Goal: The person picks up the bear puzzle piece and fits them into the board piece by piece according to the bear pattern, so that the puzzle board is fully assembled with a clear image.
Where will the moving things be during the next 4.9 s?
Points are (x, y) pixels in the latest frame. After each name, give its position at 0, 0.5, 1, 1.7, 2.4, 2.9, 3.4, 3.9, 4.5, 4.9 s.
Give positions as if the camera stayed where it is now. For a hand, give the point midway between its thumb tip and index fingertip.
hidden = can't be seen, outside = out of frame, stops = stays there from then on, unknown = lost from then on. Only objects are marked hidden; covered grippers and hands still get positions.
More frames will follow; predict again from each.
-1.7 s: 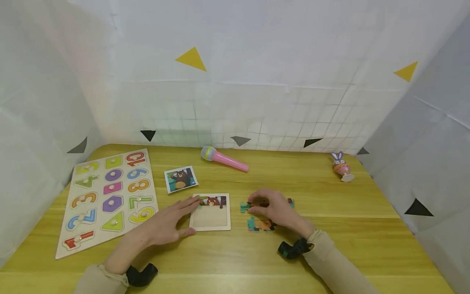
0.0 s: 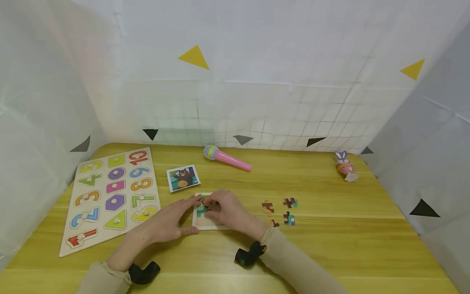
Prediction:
right hand: (209, 210) (208, 209) (209, 208) (222, 200) (223, 198) (225, 195) (246, 190) (267, 195) (273, 204) (273, 206)

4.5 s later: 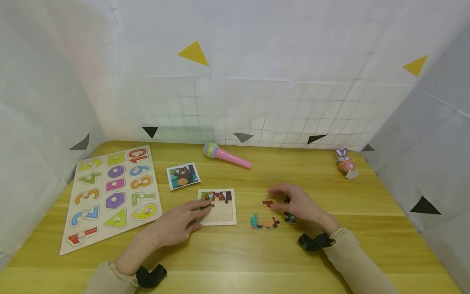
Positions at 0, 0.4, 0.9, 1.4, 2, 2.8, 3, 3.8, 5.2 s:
brown and orange puzzle piece: (268, 204) (268, 204) (268, 203) (268, 204) (266, 202) (251, 202) (242, 201) (217, 202) (216, 205)
right hand: (274, 201) (274, 204) (275, 204) (275, 204) (274, 200) (258, 200) (249, 199) (223, 199) (222, 204)

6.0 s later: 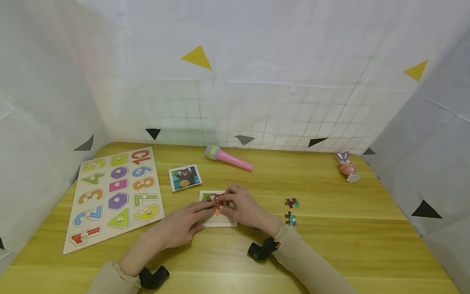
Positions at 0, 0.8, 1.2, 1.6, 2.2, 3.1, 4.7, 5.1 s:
dark brown and purple puzzle piece: hidden hidden (292, 203) (292, 203) (292, 203) (292, 202) (285, 199) (268, 201)
right hand: (223, 206) (223, 206) (226, 205) (244, 202) (281, 200) (298, 200) (295, 199) (277, 201)

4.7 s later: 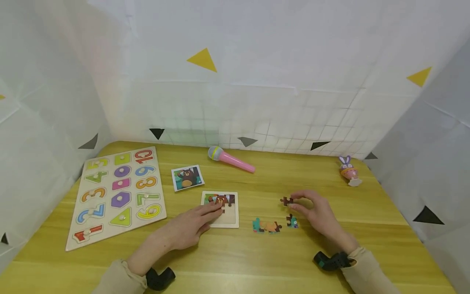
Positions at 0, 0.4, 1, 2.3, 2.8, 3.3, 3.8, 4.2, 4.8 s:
dark brown and purple puzzle piece: (287, 201) (270, 203) (243, 203) (231, 208) (231, 208) (230, 208) (231, 207) stops
right hand: (296, 201) (279, 203) (250, 203) (235, 207) (234, 208) (235, 207) (235, 208) (239, 205) (259, 208)

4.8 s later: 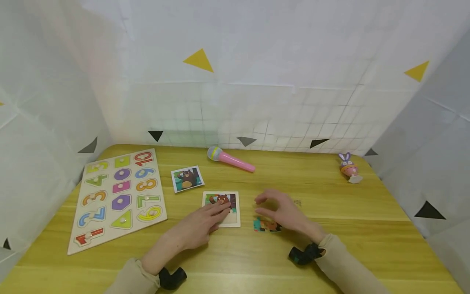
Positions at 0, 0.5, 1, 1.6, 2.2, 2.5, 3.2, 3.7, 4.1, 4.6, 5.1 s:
teal corner puzzle piece: (258, 225) (258, 224) (258, 219) (257, 218) (255, 218) (255, 216) (237, 212) (219, 212) (212, 212) stops
right hand: (259, 208) (262, 219) (261, 220) (262, 219) (261, 218) (261, 217) (242, 213) (223, 212) (216, 214) stops

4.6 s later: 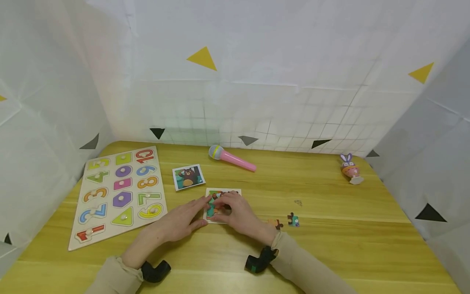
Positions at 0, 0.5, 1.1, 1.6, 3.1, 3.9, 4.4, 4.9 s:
left hand: (215, 208) (216, 214) (217, 215) stops
right hand: (216, 213) (216, 212) (219, 209) (223, 206) (278, 215) (278, 220) (280, 216) (280, 216)

